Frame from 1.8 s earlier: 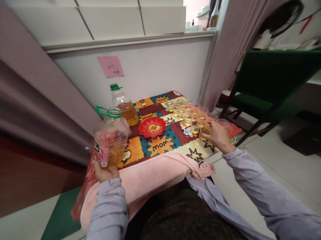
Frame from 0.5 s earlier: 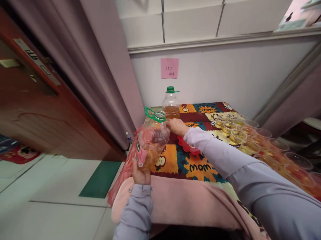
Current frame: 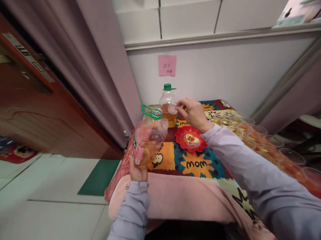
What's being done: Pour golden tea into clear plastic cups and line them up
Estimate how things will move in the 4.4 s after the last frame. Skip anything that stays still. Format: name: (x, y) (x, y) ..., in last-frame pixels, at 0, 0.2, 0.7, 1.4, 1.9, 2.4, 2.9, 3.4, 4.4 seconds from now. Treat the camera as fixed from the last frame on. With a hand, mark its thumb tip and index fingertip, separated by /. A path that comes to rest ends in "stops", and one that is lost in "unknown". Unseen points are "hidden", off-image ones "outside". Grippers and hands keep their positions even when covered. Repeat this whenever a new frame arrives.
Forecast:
open plastic bottle with pink label and green handle: (149, 138) (148, 137) (148, 138) (160, 139) (158, 140) (157, 139) (154, 139) (155, 136) (158, 133)
small clear plastic cup: (173, 108) (191, 132) (192, 134) stops
left hand: (130, 154)/(137, 147) (129, 154)/(136, 147) (130, 152)/(136, 146) (136, 150)/(139, 144) (126, 149)/(137, 142) (132, 146)/(140, 140) (126, 142)/(135, 138) (128, 134)/(138, 134) (133, 130)/(141, 130)
right hand: (176, 109)/(176, 110) (194, 131)/(193, 133) (193, 133)/(197, 121) (172, 130)/(167, 131) (175, 128)/(172, 125) (176, 126)/(173, 125) (177, 124)/(173, 127) (180, 123)/(173, 127) (182, 123)/(176, 126)

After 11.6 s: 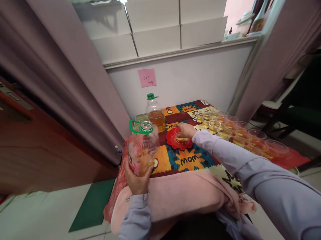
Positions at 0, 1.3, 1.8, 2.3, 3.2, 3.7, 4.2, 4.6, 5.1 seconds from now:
open plastic bottle with pink label and green handle: (143, 150) (136, 153) (133, 153) (136, 150) (137, 150) (138, 148) (141, 147) stops
small clear plastic cup: (179, 133) (193, 113) (194, 119) stops
small clear plastic cup: hidden hidden hidden (153, 131) (154, 130) (168, 115) (183, 131) (182, 135) (182, 134)
left hand: (151, 164)/(127, 158) (151, 162)/(135, 159) (150, 165)/(130, 164) (149, 166)/(127, 163) (148, 165)/(126, 163) (150, 165)/(126, 160) stops
right hand: (177, 137)/(177, 128) (191, 117)/(193, 112) (187, 117)/(190, 109) (157, 133)/(153, 129) (155, 130)/(155, 129) (174, 117)/(172, 117) (188, 132)/(186, 132) (186, 134)/(184, 133) (182, 136)/(185, 123)

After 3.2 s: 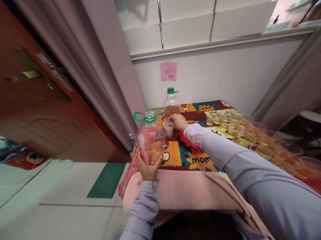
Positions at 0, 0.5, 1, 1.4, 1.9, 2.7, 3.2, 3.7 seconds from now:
open plastic bottle with pink label and green handle: (151, 140) (152, 138) (154, 138) (155, 138) (155, 139) (162, 138) (165, 138) (167, 134)
small clear plastic cup: (168, 124) (186, 111) (198, 130) (197, 133) stops
left hand: (160, 156)/(139, 150) (161, 156)/(140, 148) (162, 156)/(141, 147) (163, 156)/(142, 147) (163, 156)/(142, 146) (167, 156)/(144, 146) (146, 148)/(148, 143) (140, 147)/(148, 140)
right hand: (170, 124)/(170, 123) (192, 113)/(189, 113) (203, 131)/(201, 131) (201, 133)/(198, 132) (196, 134)/(201, 122) (170, 132)/(171, 119) (176, 126)/(176, 121) (186, 120)/(182, 117)

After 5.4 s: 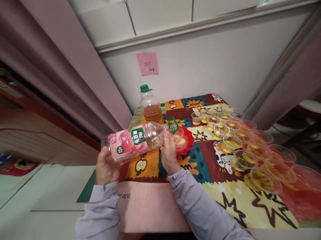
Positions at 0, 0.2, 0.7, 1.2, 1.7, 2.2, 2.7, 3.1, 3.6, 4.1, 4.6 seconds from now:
left hand: (109, 146)/(116, 141) (110, 144)/(116, 140) (111, 141)/(117, 139) (113, 141)/(117, 137) (112, 142)/(117, 139) (113, 141)/(117, 138) (112, 140)/(118, 138) (113, 141)/(118, 138) (113, 141)/(117, 138) (113, 142)/(118, 139) (113, 143)/(118, 140)

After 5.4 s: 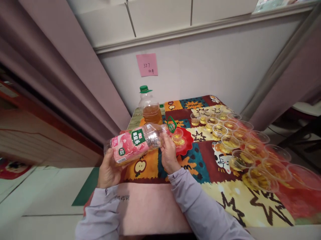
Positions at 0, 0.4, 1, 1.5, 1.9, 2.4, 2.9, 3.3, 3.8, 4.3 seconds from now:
open plastic bottle with pink label and green handle: (137, 142) (137, 141) (141, 139) (140, 143) (136, 150) (130, 148) (127, 148) stops
small clear plastic cup: (178, 137) (178, 137) (178, 137) (178, 137) (178, 137) (178, 137) (180, 135) (178, 133) (197, 112) (201, 123)
left hand: (116, 147)/(120, 143) (116, 144)/(120, 141) (120, 140)/(122, 139) (117, 147)/(124, 142) (130, 168)/(109, 155) (136, 167)/(111, 157) stops
right hand: (164, 134)/(161, 135) (165, 134)/(161, 134) (168, 133)/(163, 132) (166, 134)/(163, 133) (149, 141)/(155, 138) (155, 144)/(159, 136) (175, 141)/(175, 127) (176, 139)/(177, 130) (193, 120)/(198, 105) (198, 128)/(201, 120)

